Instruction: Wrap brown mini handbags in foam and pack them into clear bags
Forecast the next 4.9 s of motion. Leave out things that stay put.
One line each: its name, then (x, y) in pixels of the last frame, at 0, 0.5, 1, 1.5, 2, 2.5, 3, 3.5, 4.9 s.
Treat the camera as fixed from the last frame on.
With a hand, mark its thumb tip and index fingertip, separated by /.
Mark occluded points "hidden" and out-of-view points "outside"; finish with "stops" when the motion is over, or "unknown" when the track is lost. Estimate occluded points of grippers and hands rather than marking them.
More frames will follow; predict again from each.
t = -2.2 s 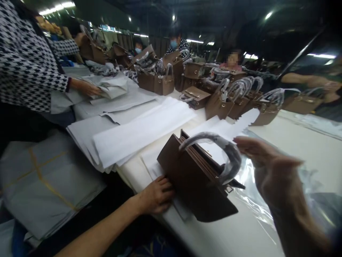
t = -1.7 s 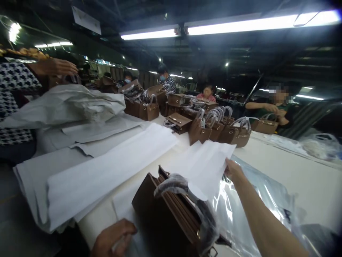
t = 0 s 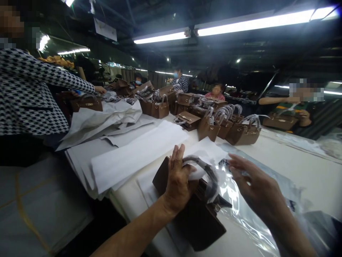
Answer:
brown mini handbag: (192, 207) (185, 197) (190, 196) (192, 182) (196, 188) (192, 181) (195, 181) (194, 185) (188, 179)
white foam sheet: (199, 163) (184, 209) (177, 189) (195, 142) (209, 151) (215, 147) (200, 174) (199, 179) (192, 176)
left hand: (201, 175)/(197, 171) (149, 248)/(159, 239) (162, 221)/(162, 209) (176, 198)/(175, 200) (194, 191)/(198, 188) (223, 143)/(220, 131) (225, 193)/(225, 195) (209, 209)/(221, 209) (206, 209)/(216, 212)
right hand: (222, 172)/(219, 157) (220, 175)/(218, 175) (217, 161)/(219, 162) (222, 149)/(223, 151) (218, 157)/(218, 159) (202, 202)/(208, 199) (205, 195)/(208, 199) (229, 211)/(230, 214) outside

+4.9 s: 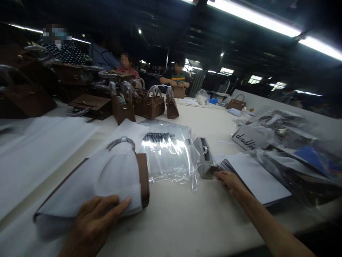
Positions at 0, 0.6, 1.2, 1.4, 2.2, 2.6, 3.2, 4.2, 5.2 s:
brown mini handbag: (96, 189) (95, 197) (95, 199) (94, 197) (104, 197) (70, 227) (74, 220) (98, 198) hidden
white foam sheet: (99, 182) (94, 188) (95, 188) (94, 187) (101, 188) (60, 219) hidden (95, 197) hidden
left hand: (118, 211)/(131, 202) (118, 216)/(123, 199) (117, 216)/(120, 198) (118, 216)/(125, 198) (128, 218)/(130, 205) outside/(82, 240) (39, 229)/(40, 226) (50, 223)/(61, 208) unknown
right hand: (217, 176)/(223, 180) (122, 206)/(129, 209) (119, 224)/(126, 223) (124, 211)/(129, 216) (140, 217)/(154, 215) (31, 242)/(43, 200) unknown

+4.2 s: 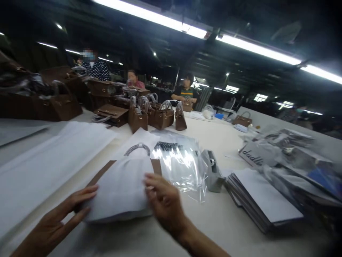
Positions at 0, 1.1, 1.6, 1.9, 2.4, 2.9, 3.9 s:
brown mini handbag: (126, 187) hidden (118, 198) (116, 199) (120, 197) (119, 218) (147, 213)
white foam sheet: (124, 186) hidden (117, 194) (115, 195) (119, 195) (118, 219) (152, 202)
right hand: (155, 187)/(149, 179) (213, 193)/(215, 198) (69, 227)/(80, 222) (66, 234)/(87, 221) outside/(102, 245) (134, 156)/(138, 154) (203, 235)/(197, 232)

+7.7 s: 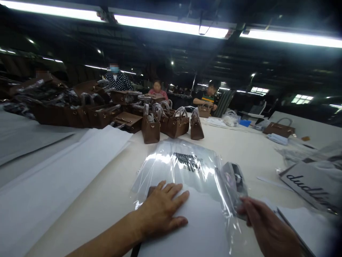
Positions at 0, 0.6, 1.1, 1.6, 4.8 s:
white cardboard sheet: (190, 228) (193, 208) (179, 202) stops
clear printed plastic bag: (182, 175) (183, 166) (181, 161) (181, 165) (135, 125)
left hand: (187, 222)/(190, 193) (183, 211)/(186, 187) (171, 149)/(171, 152) (162, 160)/(161, 169) (99, 81)/(135, 77)
right hand: (231, 200)/(227, 192) (185, 174)/(186, 178) (183, 155)/(181, 155) (177, 169)/(177, 172) unknown

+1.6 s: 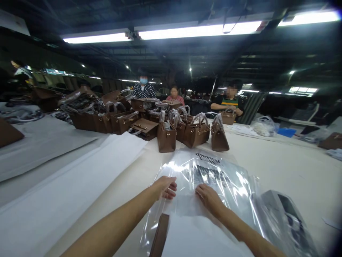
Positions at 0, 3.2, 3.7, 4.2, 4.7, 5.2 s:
clear printed plastic bag: (203, 189) (146, 139) hidden hidden (157, 224) outside
left hand: (178, 177)/(177, 187) (103, 86)/(148, 80) unknown

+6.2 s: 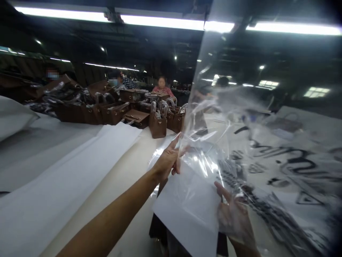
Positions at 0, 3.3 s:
brown mini handbag: (187, 218) (180, 224)
white cardboard sheet: (188, 208) (186, 222)
clear printed plastic bag: (246, 157) (187, 198)
left hand: (184, 150)/(180, 137) (144, 231)/(132, 208)
right hand: (230, 199)/(230, 183) (215, 253)/outside

